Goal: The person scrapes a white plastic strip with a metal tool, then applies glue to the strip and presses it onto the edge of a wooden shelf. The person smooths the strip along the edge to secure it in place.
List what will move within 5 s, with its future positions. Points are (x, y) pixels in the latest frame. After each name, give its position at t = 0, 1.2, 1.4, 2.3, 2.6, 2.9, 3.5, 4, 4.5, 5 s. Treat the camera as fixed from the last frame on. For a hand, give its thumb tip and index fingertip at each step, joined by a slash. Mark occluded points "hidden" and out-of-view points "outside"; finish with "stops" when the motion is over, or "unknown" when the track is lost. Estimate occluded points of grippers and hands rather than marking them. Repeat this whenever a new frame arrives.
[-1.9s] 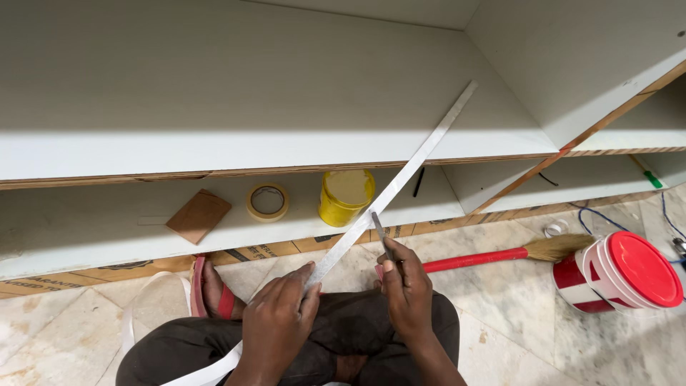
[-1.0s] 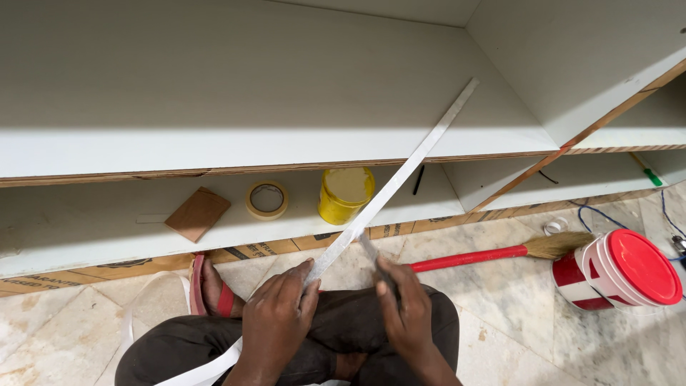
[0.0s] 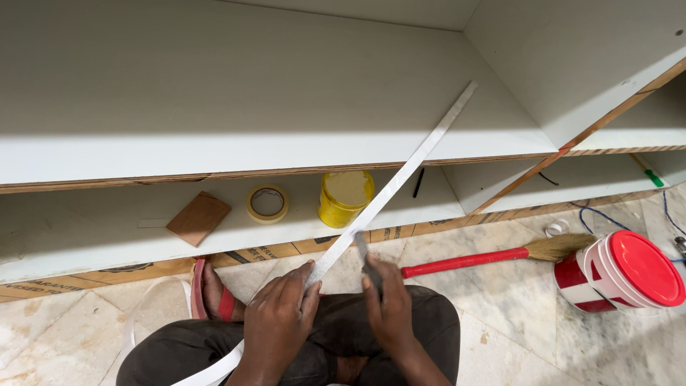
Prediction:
long white plastic strip: (334, 253) (336, 237) (337, 236) (337, 235) (330, 230) (333, 228) (323, 234) (320, 250) (317, 254) (315, 256)
flat metal scraper blade: (366, 257) (395, 240) (387, 226) (385, 209) (385, 204) (384, 200) (400, 239) (364, 228) (355, 243) (340, 269)
left hand: (317, 287)/(307, 266) (320, 301)/(288, 258) (278, 329)/(251, 278) (250, 325)/(238, 305) (253, 318)/(237, 304) (255, 319)/(238, 300) (261, 313)/(244, 300) (277, 316)/(258, 303) stops
right hand: (366, 279)/(370, 258) (403, 260)/(398, 251) (399, 240)/(396, 235) (356, 180)/(355, 177) (361, 193)/(355, 189) (393, 196)/(390, 197) (411, 251)/(404, 244) (365, 255)/(370, 232) (356, 273)/(360, 251) (347, 302)/(347, 279)

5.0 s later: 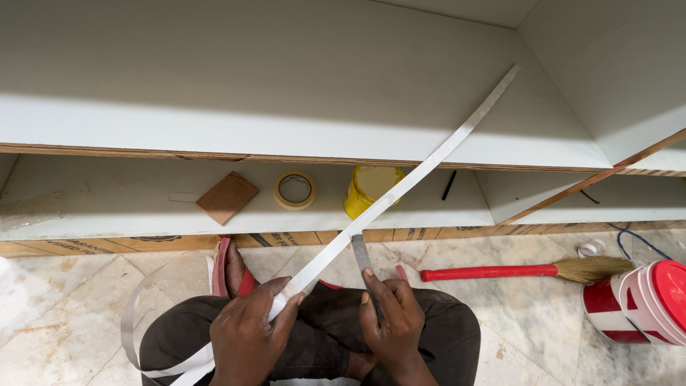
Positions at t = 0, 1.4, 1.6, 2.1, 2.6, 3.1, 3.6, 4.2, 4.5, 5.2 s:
long white plastic strip: (340, 243) (343, 244) (345, 244) (343, 243) (343, 242) (344, 242) (343, 243) (339, 247) (335, 251) (329, 254)
flat metal scraper blade: (363, 259) (419, 218) (404, 218) (401, 211) (394, 209) (381, 243) (372, 228) (379, 257) (356, 240) (366, 263)
right hand: (367, 294)/(370, 270) (429, 263)/(430, 237) (410, 252)/(412, 227) (409, 244)/(408, 221) (407, 241)/(406, 218) (386, 275)/(391, 250) (391, 259)/(387, 234) (388, 295)/(389, 268) (372, 272)/(369, 247) (374, 303)/(375, 274)

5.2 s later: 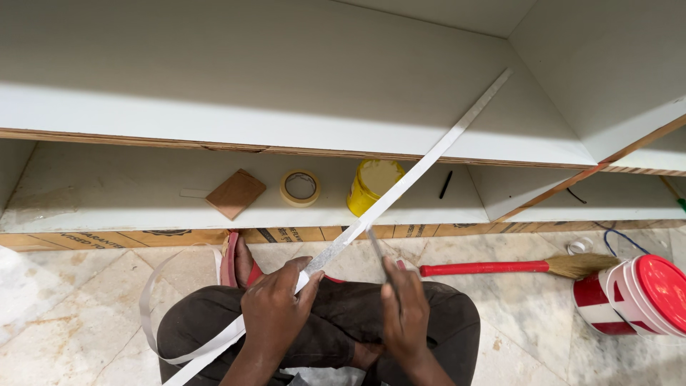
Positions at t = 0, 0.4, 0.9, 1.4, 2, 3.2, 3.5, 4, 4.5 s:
long white plastic strip: (343, 241) (333, 251) (332, 249) (327, 252) (332, 243) (326, 245) (322, 248) (324, 245) (323, 251)
flat metal scraper blade: (377, 250) (345, 243) (360, 263) (348, 240) (367, 236) (366, 252) (354, 245) (367, 241) (343, 246)
left hand: (320, 276)/(304, 265) (321, 275)/(306, 263) (323, 273)/(305, 260) (322, 271)/(306, 257) (323, 267)/(305, 253) stops
right hand: (385, 287)/(385, 260) (364, 274)/(360, 247) (374, 299)/(372, 273) (366, 272)/(358, 245) (381, 268)/(378, 242) (379, 288)/(379, 264) (369, 279)/(365, 254) (381, 279)/(377, 252) (352, 285)/(354, 258)

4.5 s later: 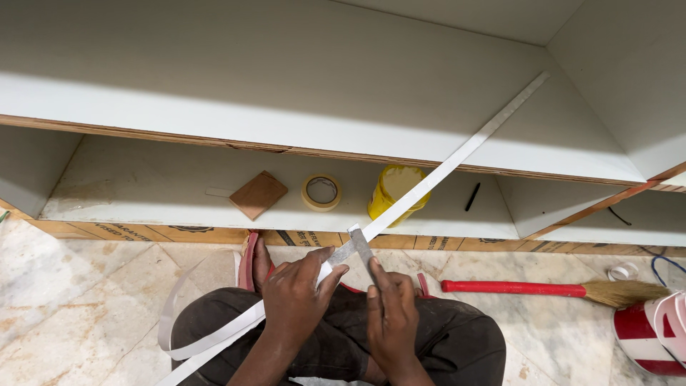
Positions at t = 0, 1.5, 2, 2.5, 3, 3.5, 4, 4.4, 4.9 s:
long white plastic strip: (343, 253) (350, 236) (333, 253) (283, 282) (274, 287) (241, 301) (231, 321) (228, 320) (268, 289)
flat metal scraper blade: (363, 250) (372, 244) (370, 239) (372, 224) (373, 224) (370, 222) (374, 219) (383, 210) (388, 213)
left hand: (345, 270)/(328, 252) (348, 264)/(317, 248) (295, 291)/(276, 280) outside (231, 320)/(220, 287) (161, 381)/(153, 363) outside (144, 385)/(123, 357) (262, 305)/(254, 290)
right hand: (371, 290)/(375, 263) (360, 255)/(357, 245) (357, 245)/(360, 239) (355, 236)/(361, 225) (357, 235)/(363, 222) (355, 229)/(363, 215) (355, 230)/(365, 217) stops

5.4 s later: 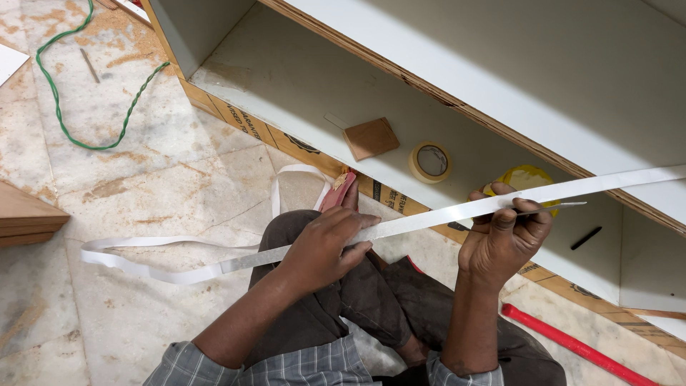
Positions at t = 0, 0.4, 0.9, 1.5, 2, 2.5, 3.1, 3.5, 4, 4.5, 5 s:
long white plastic strip: (386, 228) (387, 228) (387, 227) (398, 219) (448, 207) (461, 210) (456, 210) (462, 202) (438, 210) (449, 217) (446, 217)
flat metal scraper blade: (549, 208) (548, 208) (545, 207) (549, 252) (598, 264) (587, 252) (577, 239) (571, 232) (552, 260) (527, 218) (498, 231)
left hand: (369, 248)/(374, 223) (380, 248)/(373, 222) (364, 244)/(371, 220) (355, 242)/(352, 217) (360, 237)/(364, 212) (358, 243)/(361, 215) (352, 238)/(352, 215) (356, 236)/(355, 214) (370, 240)/(368, 213) (378, 247)/(375, 221) (376, 249)/(372, 223)
right hand: (506, 212)/(521, 205) (506, 211)/(520, 205) (504, 210)/(519, 205) (526, 257)/(537, 226) (619, 288)/(620, 291) (547, 190)/(547, 191) (576, 208)/(571, 194) (591, 247)/(584, 249) (553, 283)/(547, 262) (507, 240)/(528, 220) (489, 260)/(504, 236)

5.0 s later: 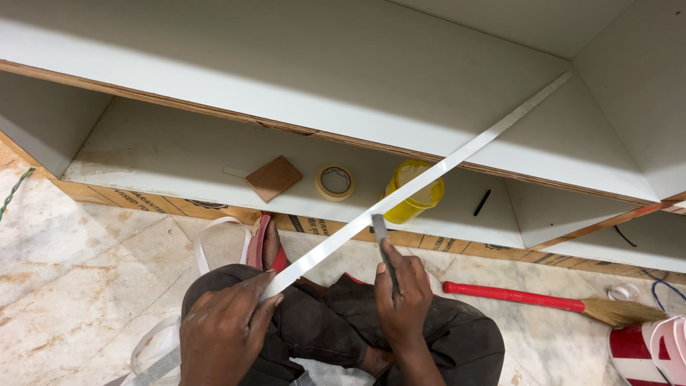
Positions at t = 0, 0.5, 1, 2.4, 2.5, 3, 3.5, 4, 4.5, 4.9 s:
flat metal scraper blade: (383, 239) (415, 214) (404, 210) (384, 249) (408, 223) (379, 229) (380, 230) (380, 235) (363, 250) (378, 235)
right hand: (384, 267)/(388, 242) (424, 242)/(421, 219) (418, 241)/(412, 219) (394, 276)/(392, 253) (412, 259)/(411, 236) (382, 260)/(387, 237) (388, 260)/(389, 237) (389, 265)/(387, 244) (365, 278)/(371, 254) (387, 272)/(388, 249)

